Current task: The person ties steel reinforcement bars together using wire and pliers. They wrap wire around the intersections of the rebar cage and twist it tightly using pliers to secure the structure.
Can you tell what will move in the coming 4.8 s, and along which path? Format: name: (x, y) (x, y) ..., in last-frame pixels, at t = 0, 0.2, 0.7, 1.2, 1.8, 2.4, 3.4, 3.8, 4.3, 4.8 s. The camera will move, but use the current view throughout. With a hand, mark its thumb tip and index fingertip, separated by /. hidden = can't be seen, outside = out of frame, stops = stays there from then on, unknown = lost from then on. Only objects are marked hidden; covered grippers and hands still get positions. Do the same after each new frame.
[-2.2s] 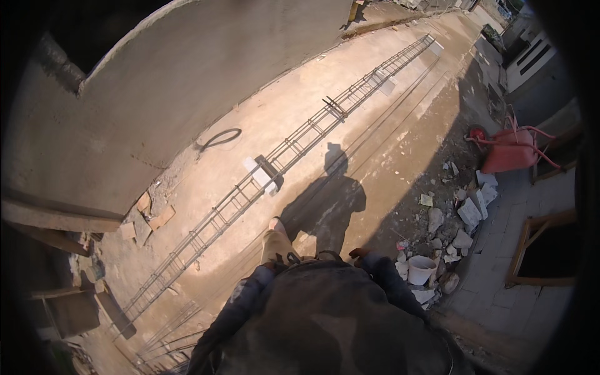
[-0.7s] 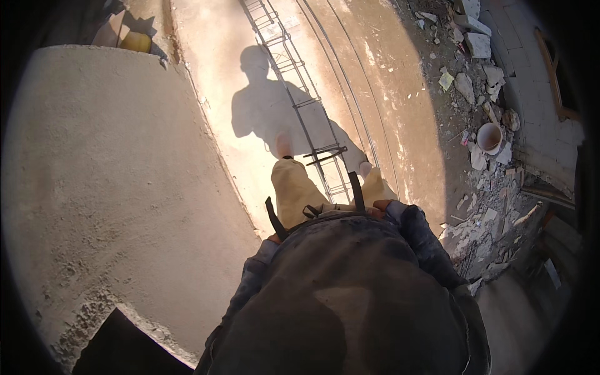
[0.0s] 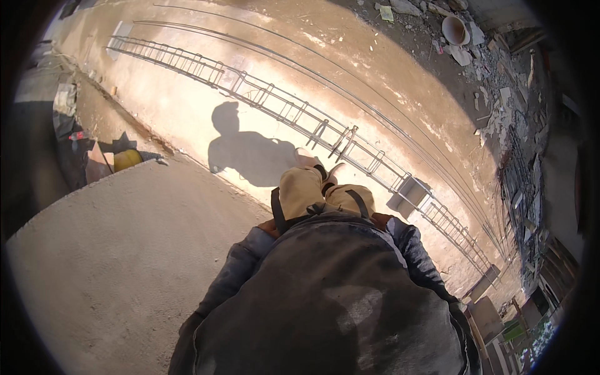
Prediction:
steel tie pliers: (345, 142) (345, 142) (345, 142) (345, 142) (345, 142) (350, 141) (335, 154) (337, 158) (344, 162) (355, 164)
thin tie wire: hidden hidden hidden hidden hidden hidden (325, 153) (329, 156) (328, 154) (326, 129)
left hand: (287, 228)/(292, 223) (291, 220)/(290, 217) (275, 203)/(276, 201) (264, 186)/(262, 186) (263, 201)/(260, 198) (309, 176)/(310, 170) (330, 153)/(331, 150) (331, 158)/(331, 155) (335, 154)/(340, 151) (331, 130)/(335, 126)
right hand: (366, 222)/(369, 223) (355, 244)/(354, 244) (322, 249)/(323, 247) (339, 230)/(342, 233) (318, 235)/(316, 235) (349, 143)/(358, 143) (328, 159)/(332, 151) (329, 163)/(337, 153) (343, 170)/(341, 150) (352, 171)/(361, 151)

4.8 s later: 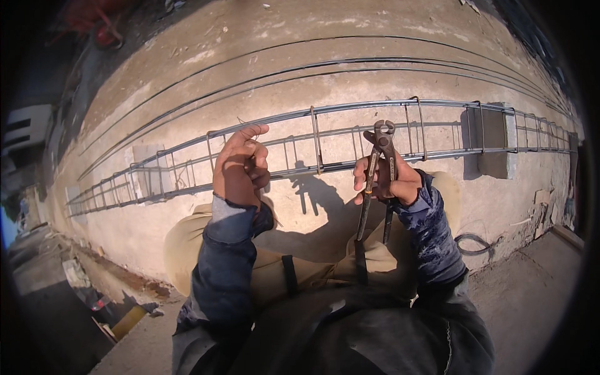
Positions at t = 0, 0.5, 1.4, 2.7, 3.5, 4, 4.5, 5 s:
steel tie pliers: (381, 169) (393, 107) (395, 115) stops
thin tie wire: (251, 155) (304, 179) (327, 199) (311, 169) (312, 181) (307, 179) (302, 173) (303, 167)
left hand: (257, 148)/(268, 132) (306, 162)/(312, 162) (331, 216)/(327, 210) (310, 159)/(301, 162) (312, 190)/(305, 196) (303, 183)/(296, 187) (303, 170)/(301, 178) (300, 162)/(299, 160)
right hand: (386, 190)/(370, 134) (377, 121)/(387, 97) (340, 179)/(326, 174) (320, 174)/(318, 167) (314, 180)/(314, 170) (314, 179)/(313, 175) stops

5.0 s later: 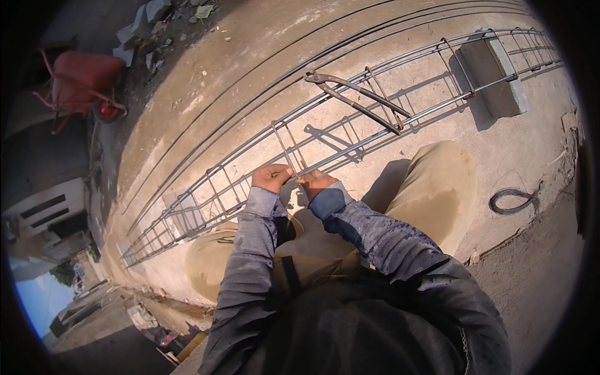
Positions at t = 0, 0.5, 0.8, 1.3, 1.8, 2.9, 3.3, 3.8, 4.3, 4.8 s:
steel tie pliers: (354, 96) (354, 96) (354, 96) (354, 96) (354, 96) (354, 96) (354, 96) (354, 96) (353, 95) (363, 108)
thin tie wire: (294, 175) (299, 182) (300, 182) (297, 186) (295, 192) (309, 187) (300, 184) (317, 164) (316, 167) (304, 182)
left hand: (290, 172)/(291, 170) (297, 183)/(294, 176) (297, 182)/(286, 169) (303, 193)/(287, 169) (287, 184)/(286, 179) (318, 194)/(329, 220) (287, 195)/(287, 200) (313, 165)/(312, 175) (315, 185)/(314, 181) (309, 183)/(316, 191)
right hand: (304, 184)/(307, 182) (306, 185)/(305, 183) (308, 188)/(308, 189) (302, 187)/(298, 188) (298, 187)/(294, 192) (311, 177)/(307, 182) (321, 169)/(318, 175) (313, 182)/(315, 171) (375, 132)/(373, 101) (398, 146)/(392, 132)

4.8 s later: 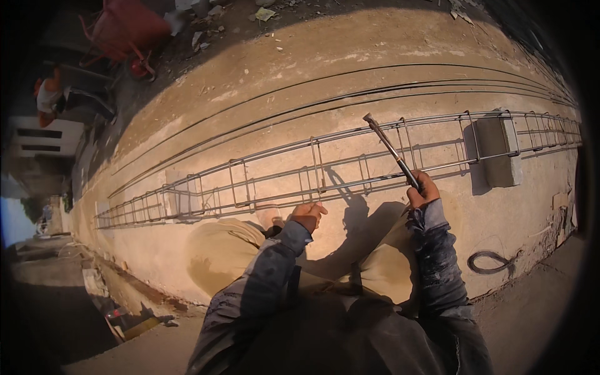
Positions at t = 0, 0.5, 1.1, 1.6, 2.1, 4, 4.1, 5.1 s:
steel tie pliers: (394, 153) (363, 212) (327, 231) (327, 232) (341, 232) (336, 236) (342, 235) (341, 231)
thin tie wire: (316, 201) (313, 211) (319, 207) (327, 207) (342, 204) (341, 201) (341, 201) (318, 190)
left hand: (321, 203)/(325, 212) (313, 217)/(316, 221) (322, 222)/(318, 221) (338, 224)/(324, 225) (346, 207)/(347, 213) (353, 200)/(354, 208) (354, 199)/(355, 208) (324, 175)/(322, 189)
right hand: (411, 192)/(409, 180) (352, 246)/(354, 231) (325, 268)/(324, 249) (323, 263)/(326, 239) (335, 257)/(340, 251) (334, 262)/(344, 256) (338, 263)/(355, 255) (338, 260)/(352, 234)

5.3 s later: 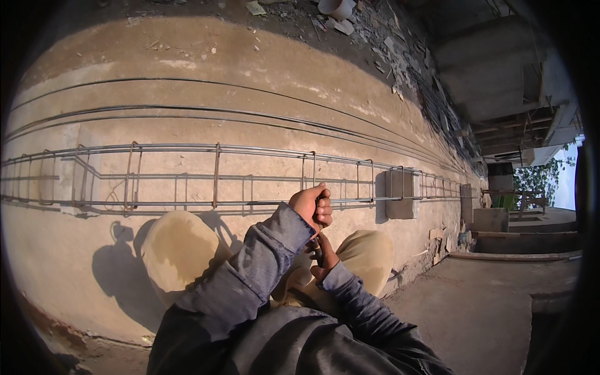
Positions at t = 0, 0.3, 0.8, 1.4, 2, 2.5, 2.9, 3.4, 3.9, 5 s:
steel tie pliers: (317, 244) (305, 239) (361, 168) (360, 179) stops
thin tie wire: (319, 199) (286, 179) (266, 185) (285, 183) (281, 179) (285, 148) (291, 144) (291, 151) (289, 157) (287, 151)
left hand: (324, 185)/(325, 195) (287, 164)/(291, 182) (262, 171)/(273, 186) (288, 184)/(297, 196) (281, 190)/(279, 192) (293, 147)/(289, 145) (299, 139)/(283, 142) (294, 142)/(286, 148) (296, 160)/(285, 164) (283, 150)/(281, 157)
right hand: (315, 266)/(313, 237) (320, 268)/(311, 249) (359, 188)/(363, 178) (301, 177)/(306, 167) (288, 182)/(282, 177) (289, 163)/(283, 164) (294, 155)/(289, 157) (294, 163)/(289, 161) (289, 155)/(283, 156) (291, 155)/(288, 161)

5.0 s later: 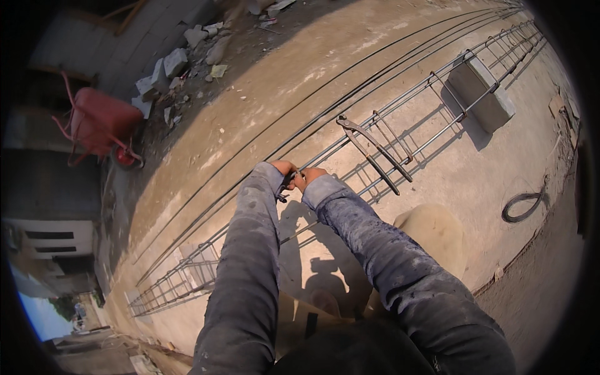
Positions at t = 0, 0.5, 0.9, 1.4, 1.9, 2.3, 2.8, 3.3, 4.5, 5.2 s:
thin tie wire: (296, 174) (296, 173) (302, 173) (306, 168) (305, 166) (298, 170) (302, 166) (306, 165) (279, 180) (305, 213)
left hand: (295, 176)/(299, 181) (293, 168)/(293, 168) (297, 169)/(296, 165) (303, 168)/(300, 164) (300, 169)/(299, 165) (292, 170)/(293, 164) (297, 165)/(296, 164) (298, 173)/(299, 169) (275, 181)/(278, 180) (310, 234)/(316, 224)
right hand: (295, 179)/(306, 180) (299, 176)/(308, 179) (306, 181)/(314, 178) (315, 170)/(314, 167) (310, 162)/(310, 157) (304, 172)/(306, 166) (302, 168)/(307, 163) (312, 161)/(316, 156) (306, 157)/(309, 151) (310, 145)/(316, 142)

